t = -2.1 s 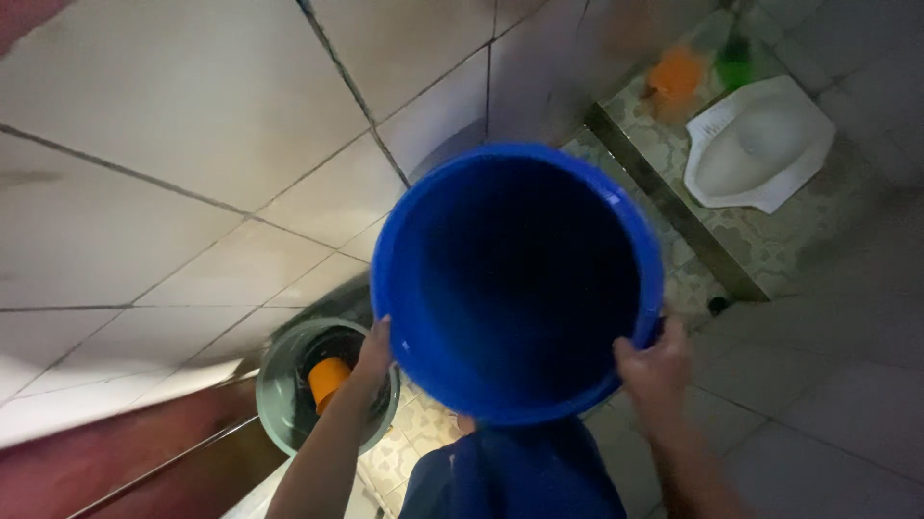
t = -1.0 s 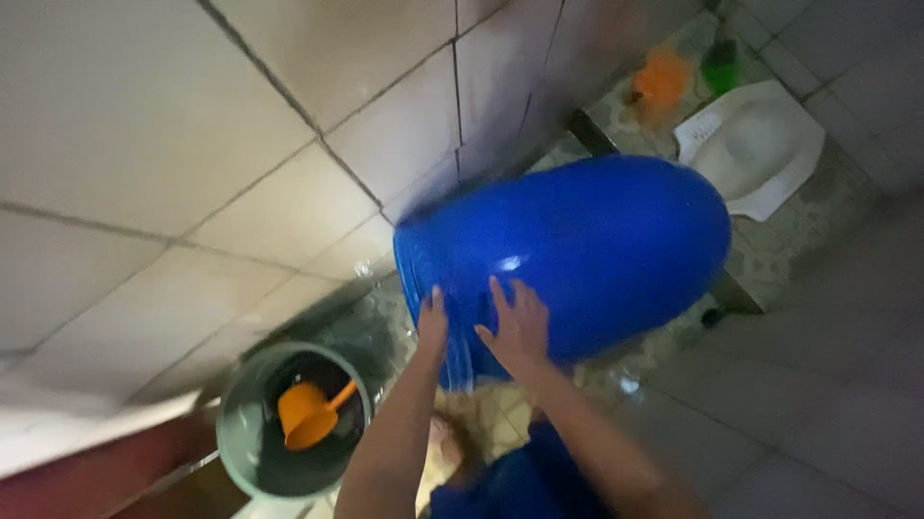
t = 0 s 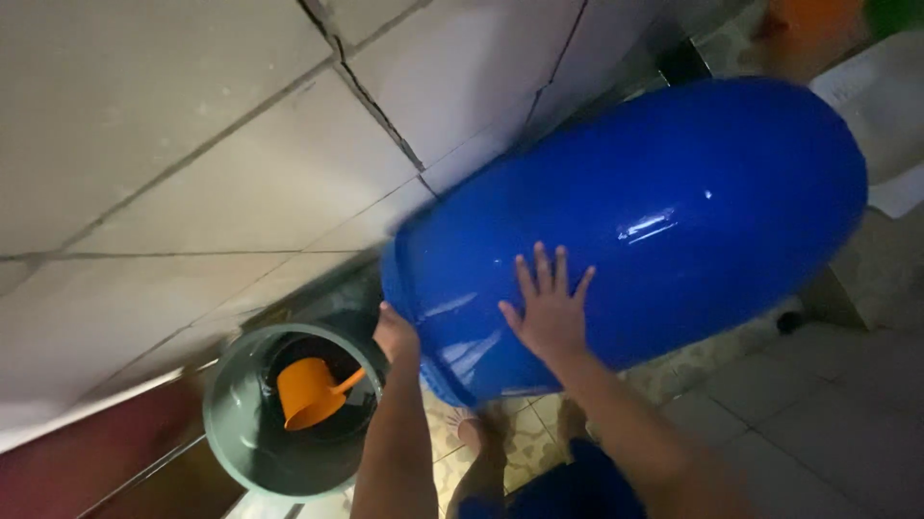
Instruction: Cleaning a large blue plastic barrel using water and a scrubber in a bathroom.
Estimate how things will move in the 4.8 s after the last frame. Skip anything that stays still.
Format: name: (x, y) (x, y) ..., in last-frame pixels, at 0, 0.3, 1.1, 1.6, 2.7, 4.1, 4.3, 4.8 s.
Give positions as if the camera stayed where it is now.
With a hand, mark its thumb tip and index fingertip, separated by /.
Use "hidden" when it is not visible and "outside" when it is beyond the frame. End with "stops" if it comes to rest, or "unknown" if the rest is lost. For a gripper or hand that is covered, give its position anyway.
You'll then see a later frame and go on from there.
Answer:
large blue plastic barrel: (624, 238) (627, 224) (621, 238) (619, 249) (619, 247) (650, 237) (650, 252) (641, 254)
left hand: (383, 303)/(395, 312) (381, 298)/(391, 308) (381, 302)/(395, 309) (380, 318)/(398, 322) (390, 312)/(410, 319) (406, 315)/(421, 317) (401, 330)/(421, 334) (401, 334)/(418, 336)
right hand: (501, 300)/(519, 254) (495, 306)/(517, 261) (440, 342)/(449, 284) (428, 381)/(406, 319) (450, 373)/(425, 314) (434, 361)/(433, 310) (433, 376)/(428, 328) (447, 377)/(435, 339)

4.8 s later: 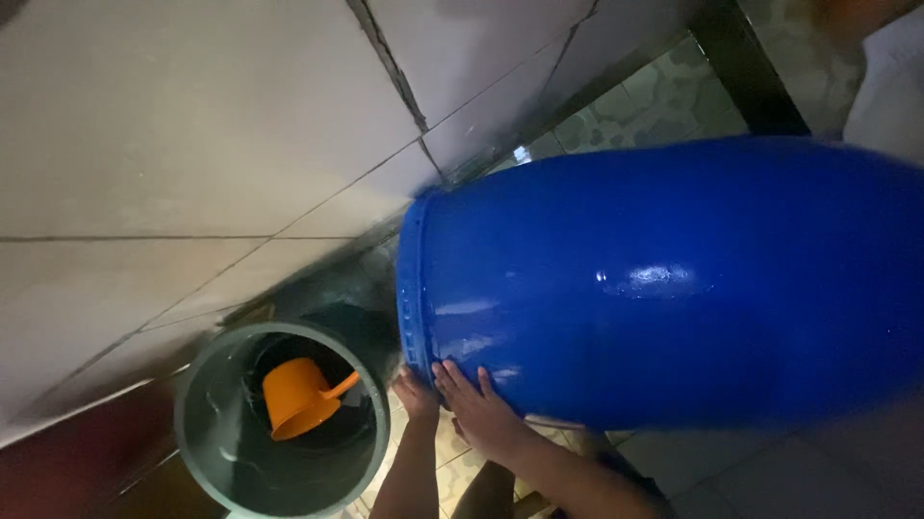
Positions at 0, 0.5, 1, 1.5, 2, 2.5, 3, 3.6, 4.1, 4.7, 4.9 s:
large blue plastic barrel: (671, 284) (681, 282) (681, 292) (682, 285) (668, 259) (667, 255) (671, 257) (663, 265) stops
left hand: (400, 367)/(418, 365) (417, 351)/(435, 366) (423, 264)/(424, 282) (392, 305)/(400, 308) (387, 318)/(397, 319) (394, 327)/(408, 329) (389, 325)/(403, 321) (388, 330)/(413, 327) (393, 328)/(412, 327) stops
right hand: (452, 424)/(438, 382) (504, 368)/(513, 318) (519, 358)/(522, 307) (461, 358)/(483, 296) (456, 373)/(467, 315) (460, 379)/(464, 326) (422, 360)/(417, 311) stops

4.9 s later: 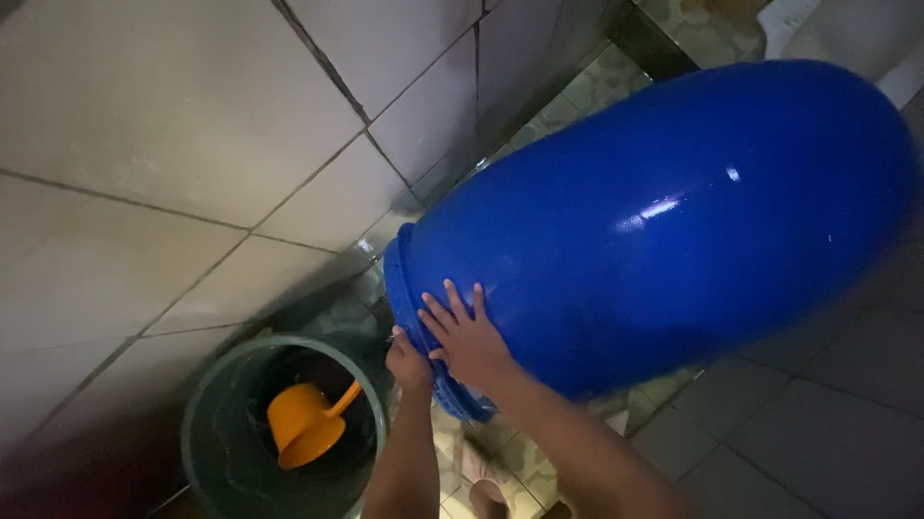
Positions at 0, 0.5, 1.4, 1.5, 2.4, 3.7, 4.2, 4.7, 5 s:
large blue plastic barrel: (653, 238) (650, 239) (649, 249) (649, 248) (648, 246) (649, 249) (647, 255) (641, 258) (648, 278)
left hand: (396, 327)/(413, 329) (396, 327)/(417, 332) (398, 323)/(418, 321) (399, 323)/(415, 322) (401, 321)/(416, 321) (398, 320)/(418, 327) (394, 322)/(413, 331) (409, 320)/(419, 326) (439, 338)/(445, 350)
right hand: (432, 356)/(421, 311) (430, 354)/(421, 312) (431, 352)/(424, 310) (431, 351)/(424, 310) (432, 350)/(425, 309) (428, 351)/(421, 310) (424, 354)/(418, 313) (438, 354)/(433, 309) (469, 392)/(466, 337)

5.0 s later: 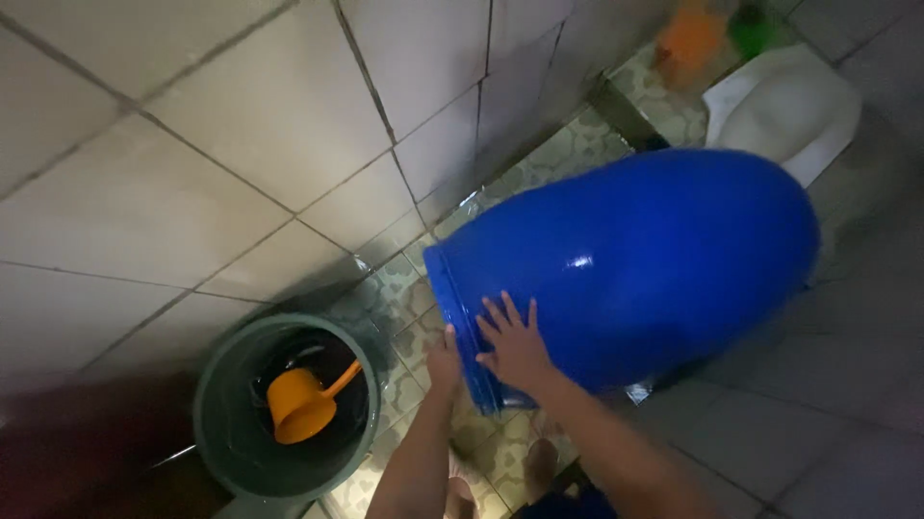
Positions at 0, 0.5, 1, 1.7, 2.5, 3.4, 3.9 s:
large blue plastic barrel: (621, 277) (599, 302) (659, 425) (822, 340) outside (783, 21) (875, 8)
left hand: (451, 325)/(453, 339) (472, 293)/(496, 314) (603, 314)/(562, 267) (570, 343)/(552, 340) (666, 259)/(672, 263) (561, 98)/(542, 113) unknown
right hand: (479, 360)/(477, 317) (526, 395)/(512, 325) (758, 321)/(718, 244) outside (672, 220)/(705, 147) (688, 202)/(655, 165) (694, 204)/(724, 120)

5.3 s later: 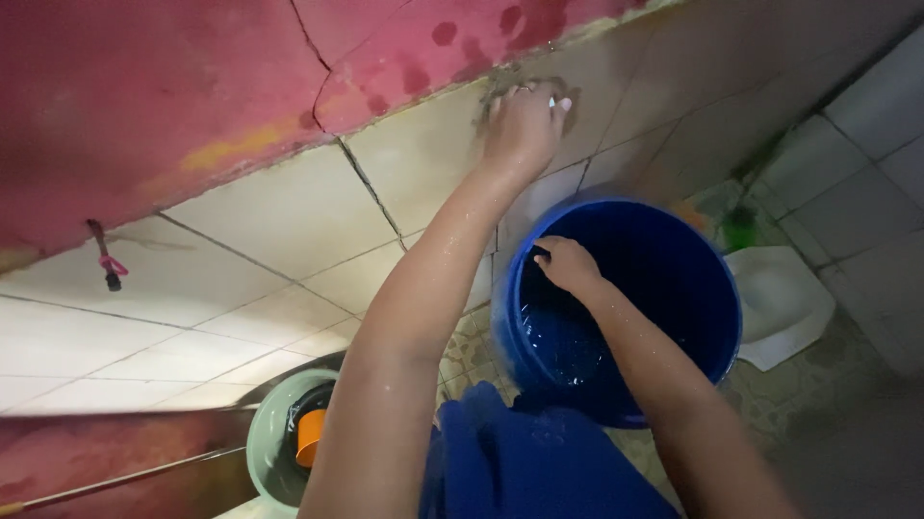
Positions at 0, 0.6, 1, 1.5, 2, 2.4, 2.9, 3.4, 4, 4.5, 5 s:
large blue plastic barrel: (618, 310) (617, 312) (621, 312) (628, 312) (617, 300) (619, 302) (622, 278) (616, 265) (624, 270) (604, 280) (610, 280)
blue tap with white lever handle: (546, 105) hidden hidden hidden (536, 52) stops
left hand: (566, 107)/(557, 89) (582, 81)/(562, 99) (581, 96)/(554, 123) (583, 110)/(562, 132) (526, 173)/(536, 164) (529, 209)/(533, 202) (533, 283)/(526, 254) (510, 302)/(499, 300) (499, 273)/(502, 268) (521, 216)/(529, 213) (511, 206)/(521, 211)
right hand: (537, 258)/(537, 242) (536, 257)/(536, 242) (530, 233)/(533, 223) (535, 187)/(525, 207) (505, 293)/(517, 247) (522, 332)/(525, 276) (525, 238)/(553, 221) (515, 239)/(531, 218) (526, 226)/(549, 217) (504, 270)/(517, 248) (511, 223)/(543, 209)

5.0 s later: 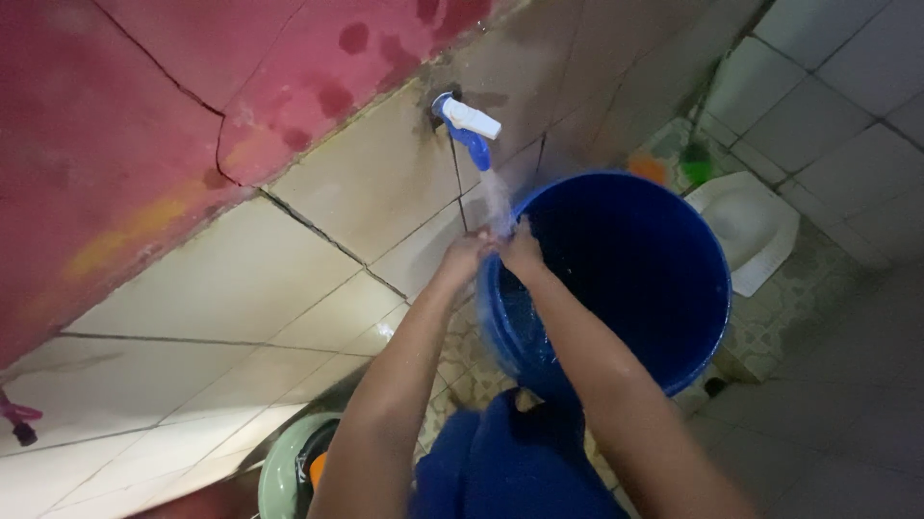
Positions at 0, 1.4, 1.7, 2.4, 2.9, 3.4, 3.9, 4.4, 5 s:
large blue plastic barrel: (606, 285) (610, 244) (619, 247) (628, 265) (613, 291) (618, 306) (627, 317) (629, 306) (623, 310)
blue tap with white lever handle: (468, 123) (468, 123) (468, 123) (468, 123) (468, 123) (468, 123) (468, 123) (535, 130) (528, 95)
left hand: (484, 232)/(496, 232) (495, 222)/(498, 207) (521, 165)/(531, 150) (504, 202)/(511, 192) (504, 192)/(505, 188) (508, 190)/(505, 189) (513, 186)/(506, 186) (538, 147)/(543, 99) (538, 103)/(520, 105)
right hand: (488, 242)/(518, 217) (503, 266)/(506, 237) (520, 283)/(529, 257) (518, 240)/(519, 224) (502, 241)/(527, 208) (499, 263)/(535, 227) (516, 252)/(545, 235) (511, 280)/(530, 241) (515, 315)/(520, 266)

